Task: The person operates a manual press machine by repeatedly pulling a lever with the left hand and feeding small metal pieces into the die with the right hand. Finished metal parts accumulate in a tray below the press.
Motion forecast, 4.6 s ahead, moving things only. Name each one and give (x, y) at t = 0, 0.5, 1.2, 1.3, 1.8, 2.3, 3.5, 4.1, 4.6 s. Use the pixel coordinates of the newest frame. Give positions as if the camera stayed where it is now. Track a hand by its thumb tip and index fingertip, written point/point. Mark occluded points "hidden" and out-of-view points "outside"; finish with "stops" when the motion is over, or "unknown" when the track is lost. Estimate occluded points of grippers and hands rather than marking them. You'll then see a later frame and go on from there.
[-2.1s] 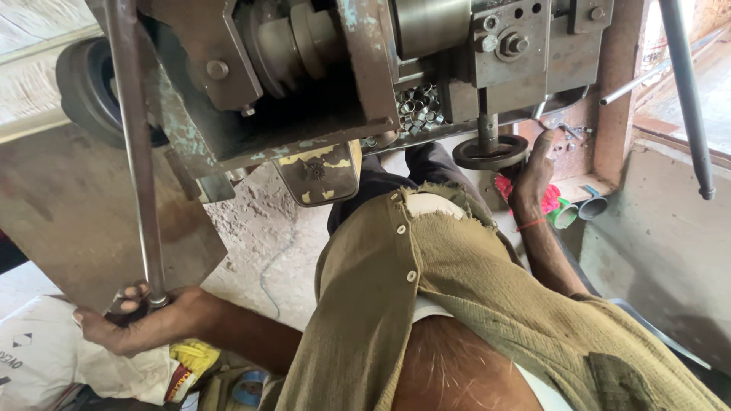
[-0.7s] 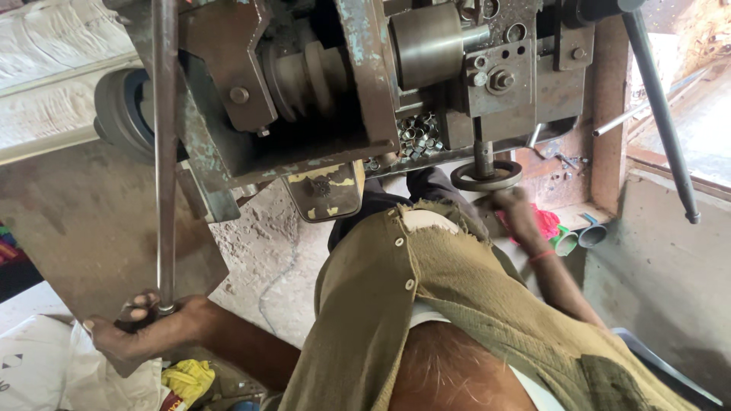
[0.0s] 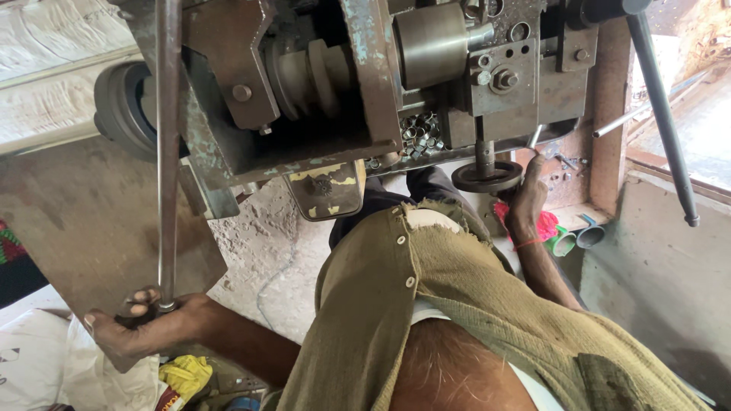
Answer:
long steel lever with black knob: (168, 160) (175, 162) (180, 165) (165, 163) (166, 171) (174, 172) (158, 171) (145, 164) (147, 163)
left hand: (89, 317)/(104, 307) (103, 329)/(101, 309) (129, 317)/(113, 311) (125, 306)/(102, 315) (89, 334)/(95, 314) (88, 326)/(108, 312) (93, 331)/(105, 311) (75, 329)/(84, 315) (81, 326)/(90, 311)
right hand: (542, 159)/(502, 171) (468, 178)/(465, 189) (467, 177)/(457, 172) (467, 182)/(459, 176) (458, 185)/(461, 186) (543, 154)/(509, 176) (468, 185)/(456, 179) (463, 184)/(459, 184) (535, 154)/(495, 169)

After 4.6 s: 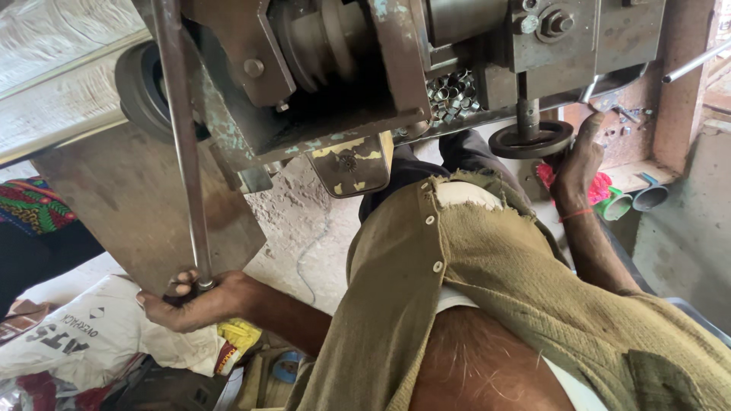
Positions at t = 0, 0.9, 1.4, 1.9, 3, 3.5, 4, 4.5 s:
right hand: (601, 116)/(550, 134) (516, 165)/(506, 160) (525, 155)/(518, 147) (580, 130)/(543, 147) (515, 170)/(504, 165) (510, 161)/(508, 157) (558, 139)/(529, 150) (597, 126)/(551, 147)

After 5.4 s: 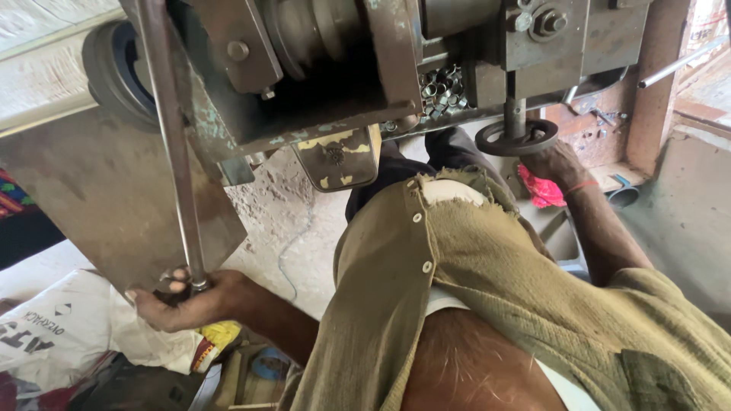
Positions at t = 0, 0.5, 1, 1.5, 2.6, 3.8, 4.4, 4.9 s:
long steel lever with black knob: (175, 146) (166, 142) (169, 140) (171, 145) (164, 143) (162, 144) (165, 142) (156, 142)
left hand: (149, 302)/(131, 287) (123, 302)/(117, 282) (128, 304)/(116, 280) (123, 300)/(127, 282) (116, 299)/(119, 283) (118, 297)/(123, 283) (128, 299)/(133, 284) (115, 298)/(106, 282)
right hand: (506, 142)/(488, 134) (511, 144)/(509, 137) (593, 117)/(542, 128) (504, 142)/(494, 151) (519, 144)/(510, 134) (490, 144)/(488, 148) (504, 144)/(491, 136) (502, 145)/(495, 137)

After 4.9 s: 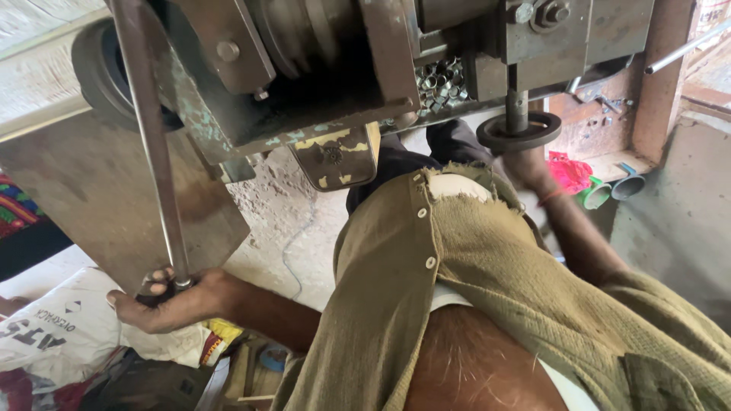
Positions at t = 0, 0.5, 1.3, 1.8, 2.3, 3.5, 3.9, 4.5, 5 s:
long steel lever with black knob: (154, 145) (160, 145) (160, 148) (160, 150) (163, 147) (165, 150) (177, 155) (163, 150) (164, 148)
left hand: (118, 303)/(109, 286) (121, 303)/(115, 286) (122, 303)/(122, 286) (125, 305)/(127, 289) (122, 306)/(119, 287) (122, 301)/(124, 284) (130, 299)/(140, 284) (121, 305)/(119, 287) (123, 305)/(124, 287)
right hand: (506, 140)/(499, 132) (593, 109)/(541, 120) (538, 143)/(525, 139) (501, 147)/(485, 139) (505, 140)/(498, 141) (539, 147)/(525, 145) (509, 138)/(489, 131) (505, 141)/(498, 139) (594, 106)/(542, 121)

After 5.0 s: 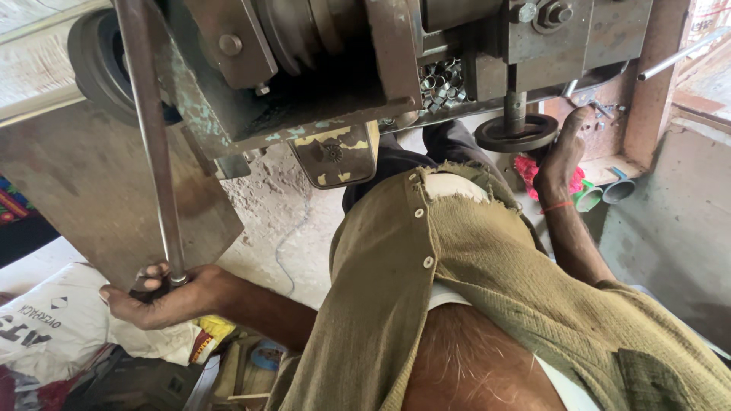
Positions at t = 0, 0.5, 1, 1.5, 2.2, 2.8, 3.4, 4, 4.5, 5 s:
left hand: (111, 302)/(112, 284) (113, 304)/(104, 281) (130, 304)/(124, 282) (112, 304)/(108, 286) (112, 303)/(114, 284) (112, 303)/(105, 281) (113, 304)/(106, 285) stops
right hand: (586, 108)/(535, 123) (495, 133)/(493, 136) (498, 147)/(483, 133) (513, 137)/(509, 134) (589, 109)/(538, 121) (526, 138)/(515, 146) (492, 156)/(481, 148) (564, 126)/(528, 140) (585, 114)/(537, 132) (529, 138)/(518, 138)

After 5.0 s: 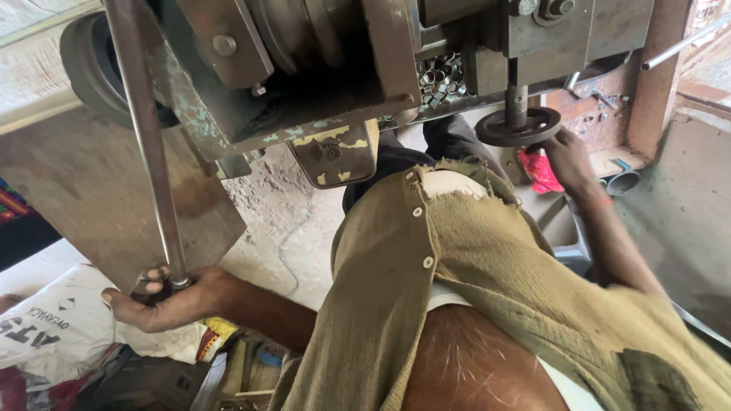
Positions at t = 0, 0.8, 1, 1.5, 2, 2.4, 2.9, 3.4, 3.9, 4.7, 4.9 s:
long steel lever with black knob: (150, 144) (150, 145) (148, 144) (148, 143) (154, 149) (160, 154) (163, 156) (156, 147) (151, 147) (139, 143) (140, 139)
left hand: (117, 307)/(100, 287) (109, 305)/(98, 287) (109, 306)/(98, 287) (112, 306)/(97, 288) (113, 305)/(108, 286) (133, 295)/(120, 285) (112, 302)/(117, 286) (116, 310)/(105, 284) (112, 310)/(98, 287) (106, 303)/(95, 288) (113, 301)/(106, 286)
right hand: (529, 133)/(518, 133) (521, 142)/(511, 136) (497, 141)/(494, 134) (587, 107)/(535, 116) (477, 142)/(475, 136) (503, 159)/(490, 154) (513, 149)/(502, 140) (534, 131)/(513, 143) (587, 111)/(536, 119) (526, 137)/(514, 135) (494, 153)/(481, 147)

